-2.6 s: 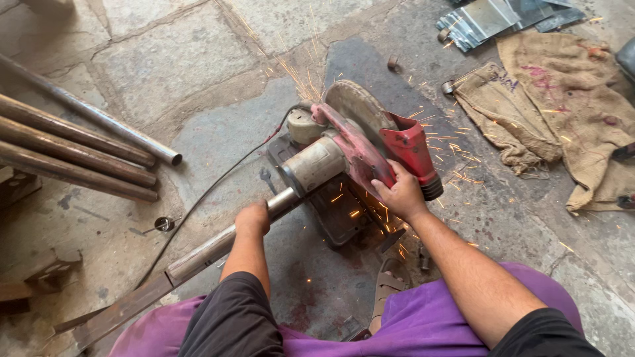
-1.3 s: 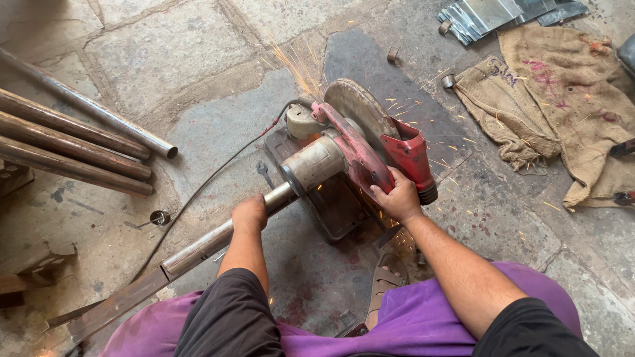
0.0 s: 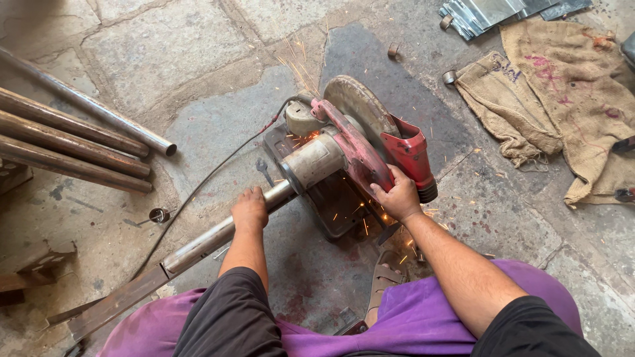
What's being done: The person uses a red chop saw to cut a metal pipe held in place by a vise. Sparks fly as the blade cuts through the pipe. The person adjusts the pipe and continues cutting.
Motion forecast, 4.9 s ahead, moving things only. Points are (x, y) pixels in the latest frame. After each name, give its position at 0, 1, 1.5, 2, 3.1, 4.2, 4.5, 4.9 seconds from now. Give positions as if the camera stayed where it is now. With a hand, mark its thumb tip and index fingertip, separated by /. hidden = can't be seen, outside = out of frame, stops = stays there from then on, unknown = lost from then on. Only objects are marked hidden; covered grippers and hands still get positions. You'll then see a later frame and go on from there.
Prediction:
red chop saw: (352, 145) (354, 145) (353, 120) (345, 99) (350, 126) (351, 130) stops
left hand: (259, 207)/(258, 194) (260, 212)/(258, 196) (248, 221)/(248, 203) (261, 219)/(255, 209) (255, 217)/(256, 207) stops
right hand: (373, 185)/(380, 166) (373, 184)/(381, 167) (366, 151)/(377, 126) (348, 107)/(356, 96) (368, 153)/(386, 126) (369, 160)/(379, 144) stops

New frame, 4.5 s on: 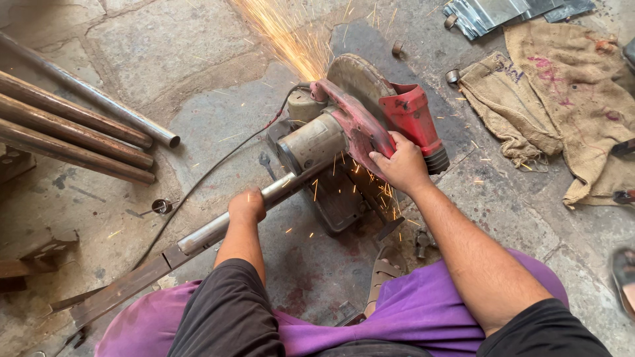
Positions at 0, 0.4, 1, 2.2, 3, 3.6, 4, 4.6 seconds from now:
red chop saw: (354, 124) (354, 125) (356, 128) (356, 132) (354, 136) stops
right hand: (371, 154)/(381, 139) (372, 155)/(381, 139) (373, 158)/(382, 142) (376, 164)/(384, 145) (373, 173)/(382, 154) stops

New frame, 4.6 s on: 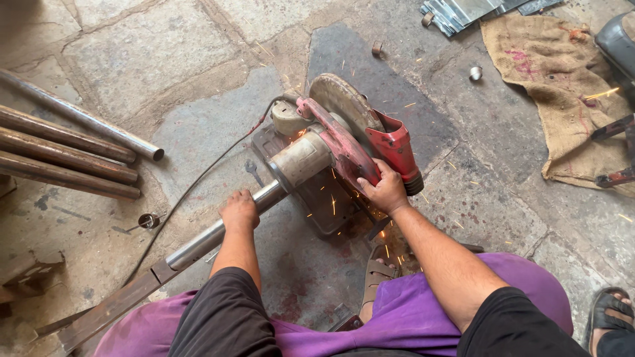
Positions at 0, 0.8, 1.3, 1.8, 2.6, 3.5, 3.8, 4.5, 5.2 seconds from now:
red chop saw: (339, 144) (339, 144) (339, 143) (341, 119) (336, 104) (339, 127) stops
right hand: (360, 179)/(368, 160) (359, 179)/(367, 160) (360, 179)/(368, 160) (354, 146)/(370, 117) (346, 122)/(355, 103) (356, 154)/(368, 133) (356, 154)/(370, 131) (357, 156)/(369, 135) (357, 158)/(370, 137)

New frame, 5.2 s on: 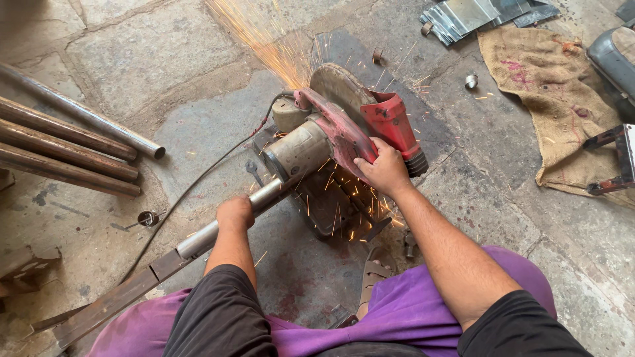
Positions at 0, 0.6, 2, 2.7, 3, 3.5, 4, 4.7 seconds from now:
red chop saw: (338, 133) (338, 135) (340, 143) stops
right hand: (356, 160)/(368, 140) (355, 163)/(365, 146) (358, 174)/(366, 156) (359, 177)/(367, 159) stops

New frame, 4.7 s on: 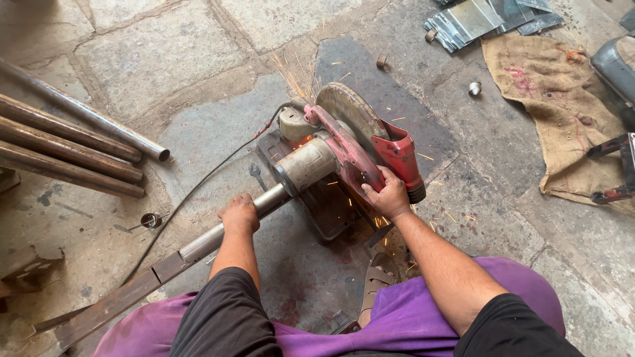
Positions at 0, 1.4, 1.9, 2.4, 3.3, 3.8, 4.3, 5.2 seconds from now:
red chop saw: (344, 152) (348, 137) (340, 108) (343, 121) (343, 137) (343, 138) stops
right hand: (364, 185)/(372, 167) (361, 166)/(374, 142) (344, 122)/(350, 108) (353, 143)/(365, 122) (359, 164)/(372, 143) (359, 165)/(374, 142) (359, 167)/(374, 145) (360, 170)/(374, 150)

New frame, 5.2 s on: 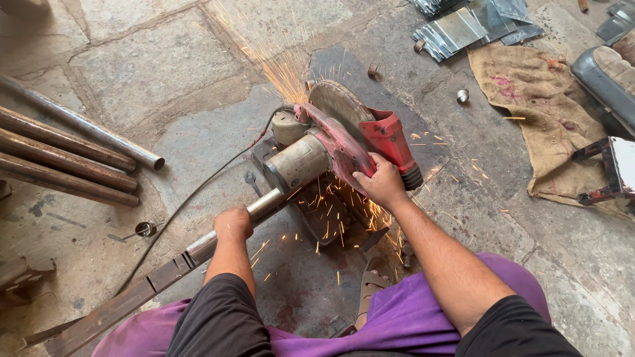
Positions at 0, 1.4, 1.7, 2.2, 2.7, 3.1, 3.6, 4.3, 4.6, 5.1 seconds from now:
right hand: (355, 173)/(368, 153) (356, 184)/(362, 167) (356, 186)/(363, 168) (357, 188)/(364, 171) stops

